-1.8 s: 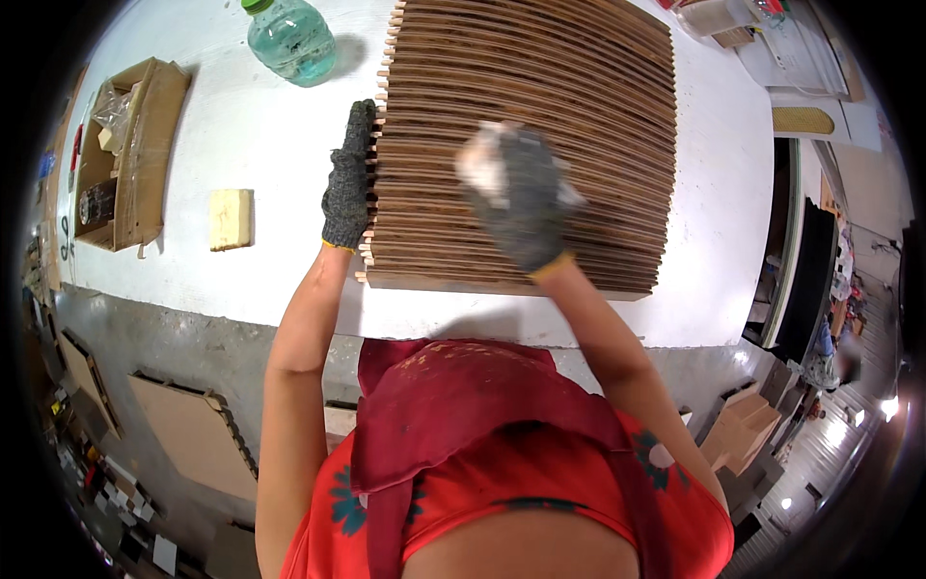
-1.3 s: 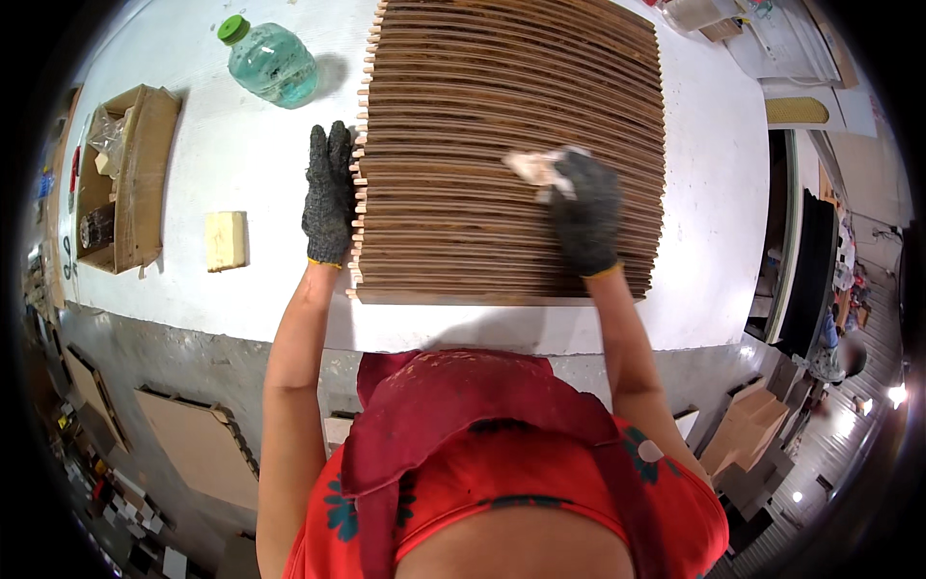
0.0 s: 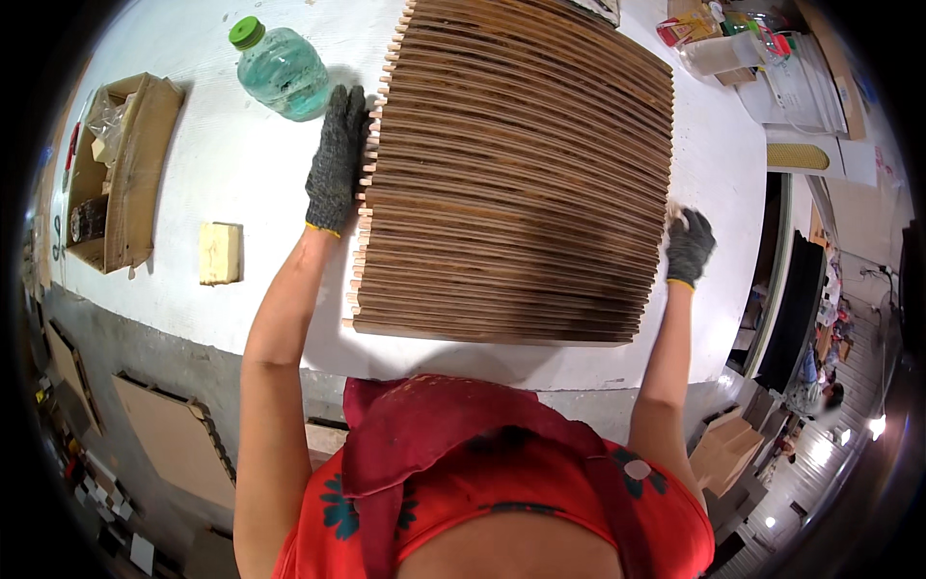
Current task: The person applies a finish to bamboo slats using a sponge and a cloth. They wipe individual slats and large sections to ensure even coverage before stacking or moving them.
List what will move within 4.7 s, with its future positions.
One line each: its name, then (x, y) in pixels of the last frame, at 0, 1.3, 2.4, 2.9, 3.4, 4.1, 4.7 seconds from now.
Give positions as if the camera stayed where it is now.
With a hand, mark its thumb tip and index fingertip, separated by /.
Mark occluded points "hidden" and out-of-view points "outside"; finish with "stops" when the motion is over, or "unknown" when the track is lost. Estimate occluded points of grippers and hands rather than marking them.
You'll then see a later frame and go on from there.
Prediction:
stained white cloth: (674, 217) (643, 120) (652, 89) (448, 7) (672, 67) outside (612, 23)
left hand: (339, 121)/(342, 92) (370, 41)/(384, 27) (403, 56)/(389, 25) (393, 58)/(370, 25) stops
right hand: (672, 212)/(680, 203) (637, 121)/(646, 113) (647, 86)/(652, 81) (453, 12)/(449, 5) (674, 64)/(680, 64) outside (619, 21)/(619, 35)

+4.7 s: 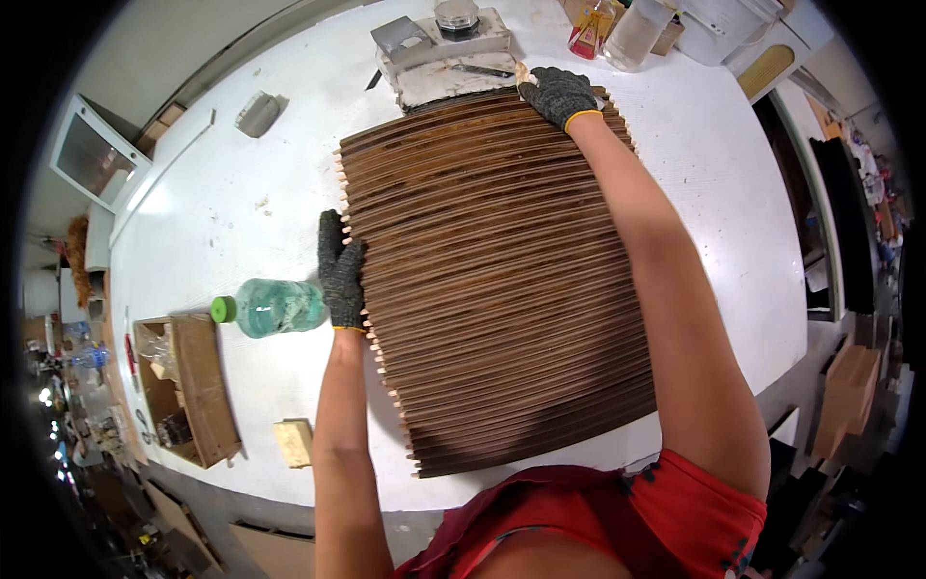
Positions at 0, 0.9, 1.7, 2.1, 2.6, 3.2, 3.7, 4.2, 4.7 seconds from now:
stained white cloth: (524, 77) (538, 110) (543, 103) (701, 228) (702, 403) (685, 309) (492, 415) (415, 451) (636, 341)
stack of brown bamboo slats: (499, 275) (511, 300) (513, 318) (522, 315) (535, 319) (518, 294) stops
left hand: (356, 243)/(328, 214) (474, 489)/(426, 452) (441, 508)/(447, 489) (443, 506)/(447, 486) (440, 493)/(445, 475) (464, 459)/(486, 450) (465, 456)/(483, 449) (476, 457)/(472, 445) (435, 464)/(391, 446)
right hand: (527, 73)/(540, 83) (531, 112)/(540, 115) (554, 108)/(552, 102) (719, 231)/(703, 202) (697, 397)/(699, 385) (695, 323)/(694, 302) (528, 422)/(513, 402) (446, 466)/(428, 444) (632, 369)/(640, 347)

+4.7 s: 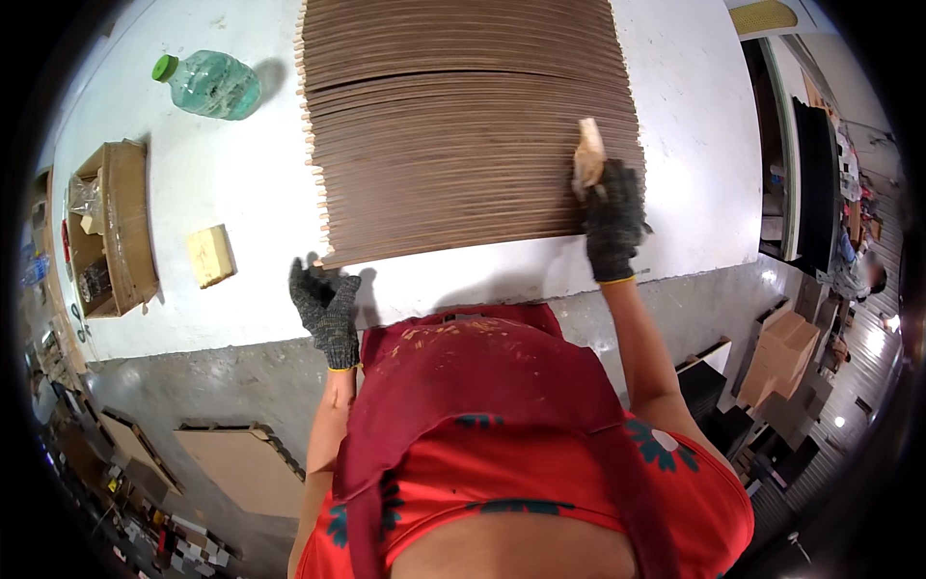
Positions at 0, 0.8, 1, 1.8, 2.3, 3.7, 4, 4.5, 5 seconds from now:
stained white cloth: (589, 159) (453, 55) (299, 130) outside (293, 52) outside outside outside (458, 25)
left hand: (358, 276)/(311, 256) (376, 263)/(319, 197) (370, 265)/(308, 202) (374, 272)/(315, 206) (373, 272)/(311, 207) outside outside outside outside
right hand: (583, 188)/(593, 166) (472, 86)/(481, 65) (330, 115)/(334, 94) outside (318, 50)/(323, 31) (357, 3)/outside outside (563, 2)/(575, 1) (513, 28)/(523, 27)

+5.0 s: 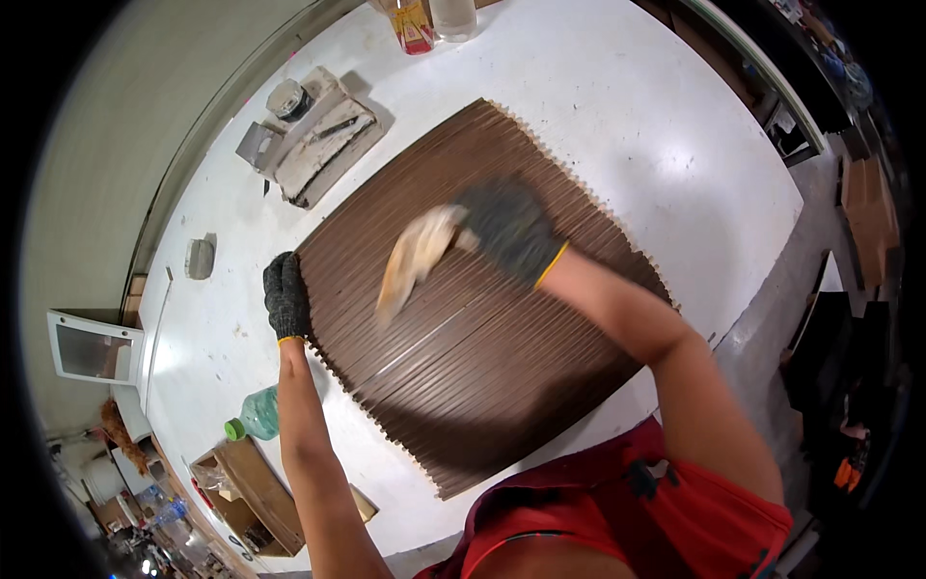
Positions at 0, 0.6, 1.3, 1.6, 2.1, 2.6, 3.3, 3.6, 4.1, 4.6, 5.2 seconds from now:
stained white cloth: (421, 253) (479, 253) (533, 184) (455, 345) (535, 235) (613, 233) (719, 262) (564, 286) (380, 236) (424, 218) (507, 200)
left hand: (293, 264)/(292, 256) (292, 258)/(292, 252) (480, 465)/(455, 399) (488, 459)/(470, 406) (487, 455)/(471, 409) (482, 455)/(469, 407) (484, 456)/(451, 416) (475, 455)/(405, 449) (491, 450)/(418, 445) stops
right hand: (463, 221)/(471, 210) (519, 238)/(521, 220) (577, 207)/(590, 193) (499, 367)/(499, 354) (549, 292)/(550, 275) (638, 274)/(644, 255) (723, 274)/(720, 263) (591, 324)/(573, 299) (398, 278)/(391, 261) (461, 239)/(460, 228) (556, 221)/(551, 201)

